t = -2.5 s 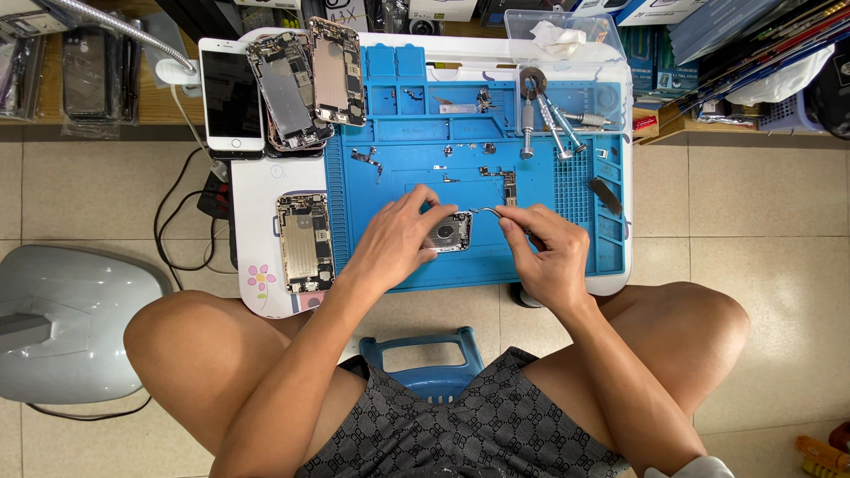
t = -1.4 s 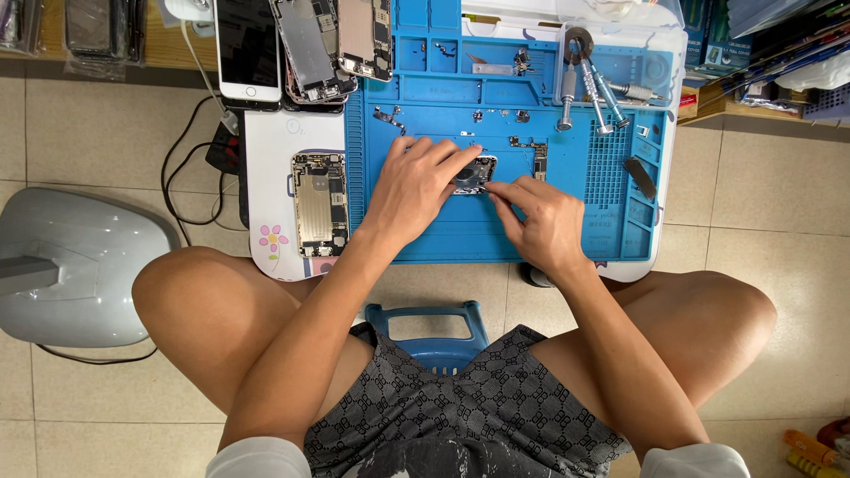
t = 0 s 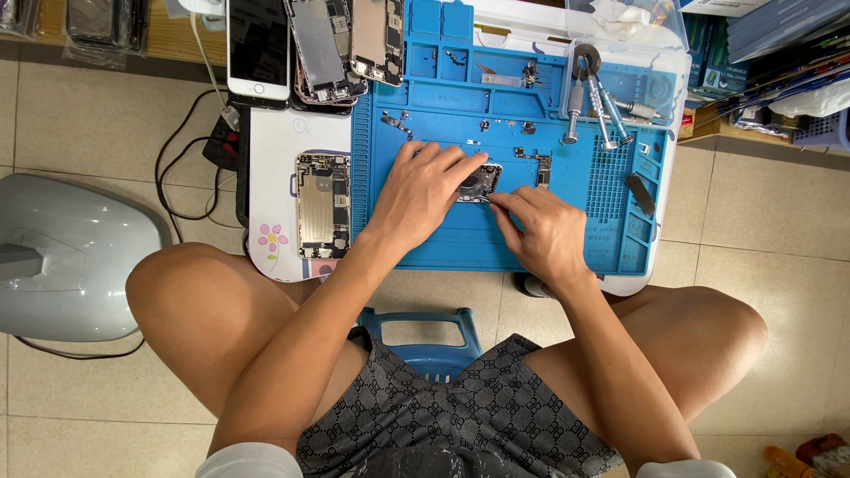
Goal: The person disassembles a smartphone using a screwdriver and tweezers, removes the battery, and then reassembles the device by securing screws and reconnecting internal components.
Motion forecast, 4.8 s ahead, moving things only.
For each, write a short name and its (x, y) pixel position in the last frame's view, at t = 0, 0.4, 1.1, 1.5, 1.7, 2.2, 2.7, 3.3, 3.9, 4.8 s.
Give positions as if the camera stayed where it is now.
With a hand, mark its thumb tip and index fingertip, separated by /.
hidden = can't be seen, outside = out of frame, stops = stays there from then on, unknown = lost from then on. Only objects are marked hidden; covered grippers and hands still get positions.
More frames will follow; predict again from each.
open silver phone housing: (462, 181) (463, 180) (463, 181) (463, 181) (460, 180) (460, 180) (461, 180) (457, 176) (456, 190) (451, 195)
curved metal tweezers: (511, 212) (512, 212) (507, 210) (510, 212) (509, 211) (511, 210) (508, 212) (559, 198) (563, 202) (549, 209)
left hand: (455, 188)/(484, 156) (454, 188)/(484, 156) (457, 206)/(462, 193) (459, 205)/(460, 204) (459, 198)/(462, 200) (461, 199)/(461, 201) (461, 199)/(463, 201) (462, 201)/(463, 198) (455, 219)/(463, 214) (459, 220)/(468, 200)
right hand: (497, 202)/(494, 202) (497, 202)/(494, 200) (493, 204)/(491, 202) (495, 201)/(490, 202) (495, 203)/(493, 201) (499, 200)/(494, 198) (493, 204)/(490, 203) (555, 196)/(546, 189) (559, 201)/(549, 189) (543, 209)/(538, 197)

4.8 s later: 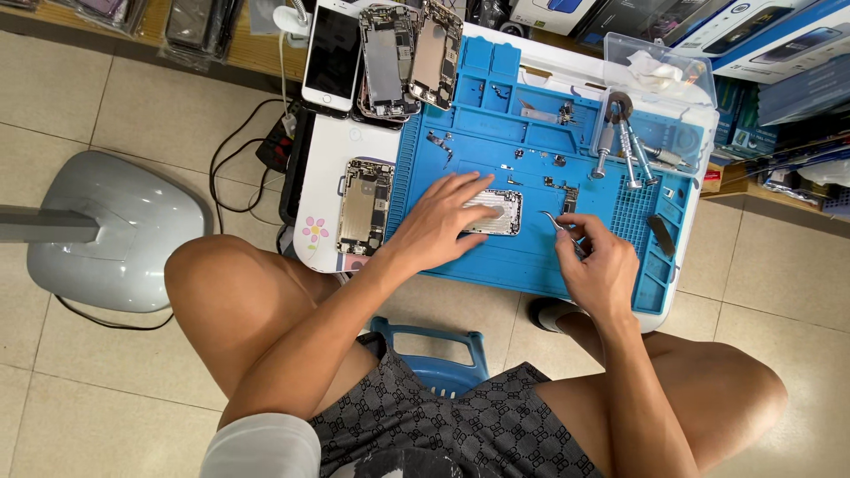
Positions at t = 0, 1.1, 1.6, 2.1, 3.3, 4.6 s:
curved metal tweezers: (571, 235) (579, 231) (574, 234) (561, 235) (552, 239) (551, 238)
small black flex cable: (440, 143) (477, 163) (505, 216) stops
left hand: (485, 236)/(495, 218) (465, 176)/(462, 177) (496, 234)/(488, 237) (498, 228)/(492, 230) (502, 231)/(503, 226) (503, 238)/(505, 227)
right hand: (565, 234)/(562, 223) (570, 231)/(567, 218) (567, 231)/(563, 220) (553, 233)/(550, 222) (544, 233)/(539, 231) (544, 234)/(537, 232)

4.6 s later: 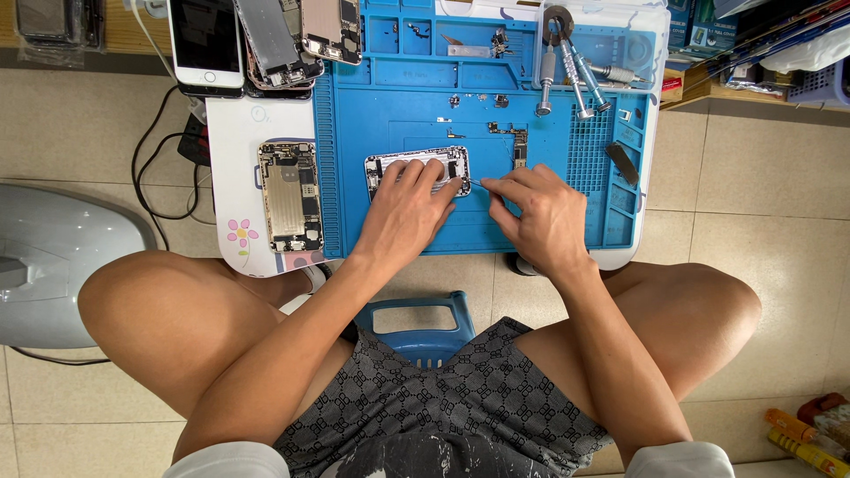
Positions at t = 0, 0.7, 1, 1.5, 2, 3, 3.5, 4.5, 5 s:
curved metal tweezers: (502, 193) (503, 191) (503, 192) (503, 195) (504, 192) (497, 191) (483, 202) stops
left hand: (452, 201)/(452, 188) (453, 204)/(453, 188) (453, 204)/(452, 188) (454, 204)/(457, 185) (460, 211)/(461, 185) (435, 206)/(437, 198) (433, 197)/(436, 198) stops
right hand: (494, 189)/(486, 188) (495, 187)/(488, 189) (496, 187)/(489, 188) (494, 188)/(489, 189) (498, 186)/(491, 187) (489, 185)/(485, 187) (478, 196)/(470, 198) stops

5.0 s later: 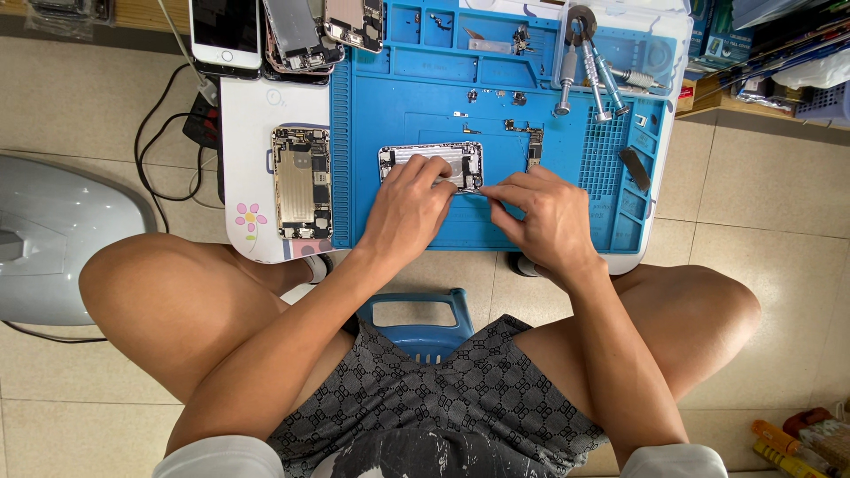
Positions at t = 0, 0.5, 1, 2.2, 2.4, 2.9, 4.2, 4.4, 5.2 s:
open silver phone housing: (432, 166) (431, 166) (439, 167) (455, 189) (455, 188) (456, 189) (462, 168) stops
curved metal tweezers: (498, 198) (500, 199) (553, 177) (592, 192) (594, 191) (603, 203) stops
left hand: (448, 194)/(448, 194) (448, 190)/(448, 192) (449, 196)/(448, 192) (454, 187)/(456, 198) (455, 188)/(467, 191) (454, 185)/(479, 180) (463, 158)/(485, 154) stops
right hand: (493, 194)/(485, 196) (491, 195)/(488, 196) (546, 174)/(538, 159) (586, 193)/(590, 185) (580, 196)/(591, 186) (615, 171)/(621, 171) (585, 116)/(597, 72) (662, 110)/(669, 78) (622, 103)/(620, 95)

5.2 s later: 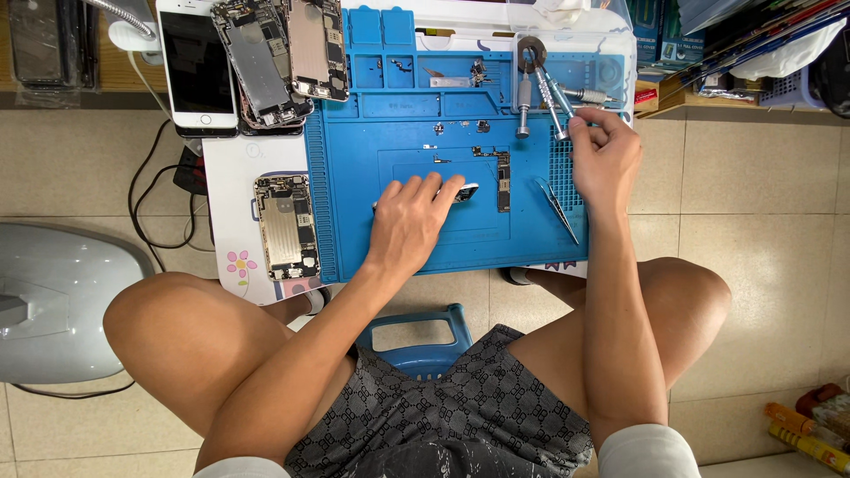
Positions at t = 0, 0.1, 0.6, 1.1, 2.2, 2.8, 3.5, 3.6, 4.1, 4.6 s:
blue precision screwdriver: (562, 98) (570, 99) (644, 166) (623, 177) (538, 181) (517, 183) stops
left hand: (437, 191)/(458, 182) (439, 191)/(458, 182) (440, 191)/(458, 183) (445, 200)/(458, 180) (455, 213)/(460, 177) (457, 201)/(463, 192) (458, 201)/(464, 203) stops
right hand: (578, 122)/(576, 115) (583, 120)/(586, 110) (632, 150)/(632, 150) (602, 161)/(595, 163) (521, 168)/(508, 179) (495, 170)/(489, 186) stops

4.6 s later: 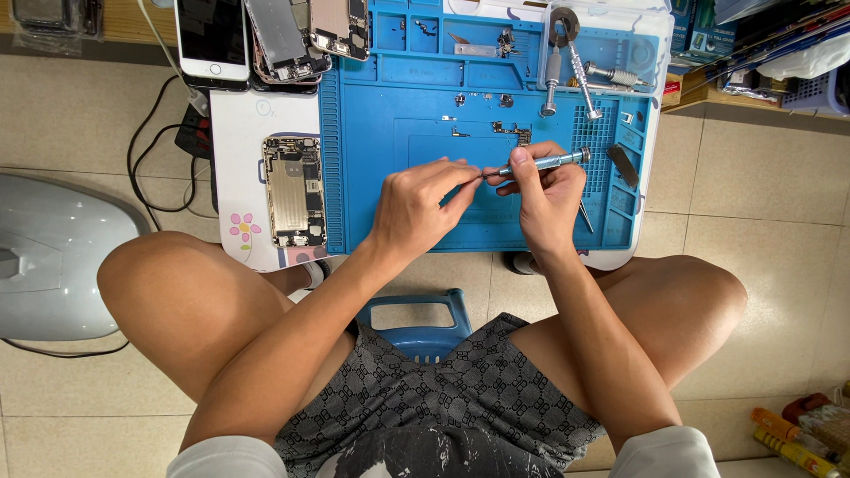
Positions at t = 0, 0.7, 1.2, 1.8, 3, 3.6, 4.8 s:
open silver phone housing: hidden (448, 183) (448, 180) (460, 174) stops
blue precision screwdriver: (539, 163) (539, 162) (538, 161) (552, 159) (496, 163) (496, 163) (488, 158)
left hand: (477, 177)/(484, 178) (474, 182)/(482, 168) (458, 190)/(464, 164) (448, 185)/(452, 168) (448, 178)/(453, 164) stops
right hand: (513, 150)/(506, 164) (516, 147)/(507, 161) (518, 146)/(508, 162) (542, 148)/(531, 164) (480, 150)/(496, 161) (479, 149)/(492, 159) (477, 149)/(469, 145)

